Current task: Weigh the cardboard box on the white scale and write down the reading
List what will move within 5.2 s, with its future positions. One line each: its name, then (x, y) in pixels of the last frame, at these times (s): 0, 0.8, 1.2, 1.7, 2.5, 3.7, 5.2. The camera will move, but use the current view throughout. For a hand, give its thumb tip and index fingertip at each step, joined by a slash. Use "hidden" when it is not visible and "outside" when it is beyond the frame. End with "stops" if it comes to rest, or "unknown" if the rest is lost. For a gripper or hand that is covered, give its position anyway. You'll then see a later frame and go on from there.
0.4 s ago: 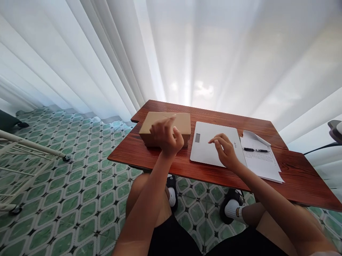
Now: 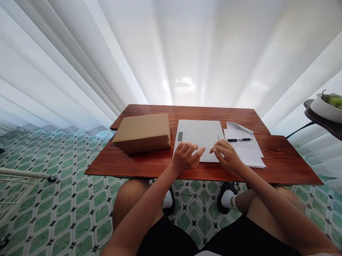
black pen: (239, 139) (239, 139) (239, 139) (239, 139) (244, 136) (254, 145) (255, 143)
left hand: (196, 153)/(204, 149) (209, 170)/(206, 174) (222, 175)/(214, 175) (259, 183)/(254, 182) (253, 175)/(254, 172) (252, 175)/(252, 174) (251, 176)/(250, 174)
right hand: (214, 151)/(211, 154) (207, 171)/(213, 172) (215, 172)/(221, 173) (247, 140)/(241, 138) (246, 137)/(246, 138) (238, 141)/(243, 147) (239, 142)/(244, 147)

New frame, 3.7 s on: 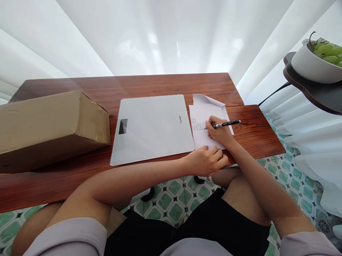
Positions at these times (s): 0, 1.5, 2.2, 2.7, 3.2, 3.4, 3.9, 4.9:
black pen: (223, 124) (224, 122) (213, 124) (206, 116) stops
left hand: (219, 162)/(220, 158) (219, 163)/(218, 159) (218, 162)/(218, 159) (218, 162)/(216, 159) (220, 164)/(216, 160) (216, 168)/(212, 160) (149, 154)/(152, 149) (105, 157)/(102, 168)
right hand: (205, 122)/(211, 129) (206, 122)/(212, 128) (217, 117)/(214, 113) (218, 117)/(218, 115) (217, 115)/(218, 114) (207, 112)/(207, 114) (193, 118)/(196, 125) (184, 141)/(195, 148)

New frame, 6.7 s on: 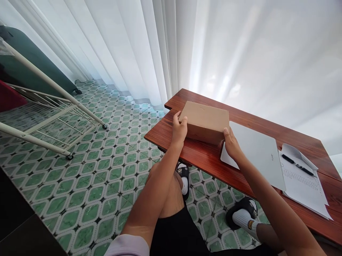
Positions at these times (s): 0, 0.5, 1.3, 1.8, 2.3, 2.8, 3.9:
brown cardboard box: (205, 122) (204, 122) (222, 115) (255, 124) (282, 141) (279, 145) (275, 148)
left hand: (185, 117)/(181, 111) (184, 117)/(181, 112) (195, 120)/(192, 111) (222, 125)/(228, 114) (243, 139)/(253, 129) (241, 142)/(250, 134) (240, 142)/(247, 137)
right hand: (226, 128)/(223, 121) (226, 128)/(223, 120) (230, 139)/(248, 121) (263, 149)/(279, 134) (291, 164)/(308, 151) (291, 167)/(304, 155) (288, 168)/(302, 156)

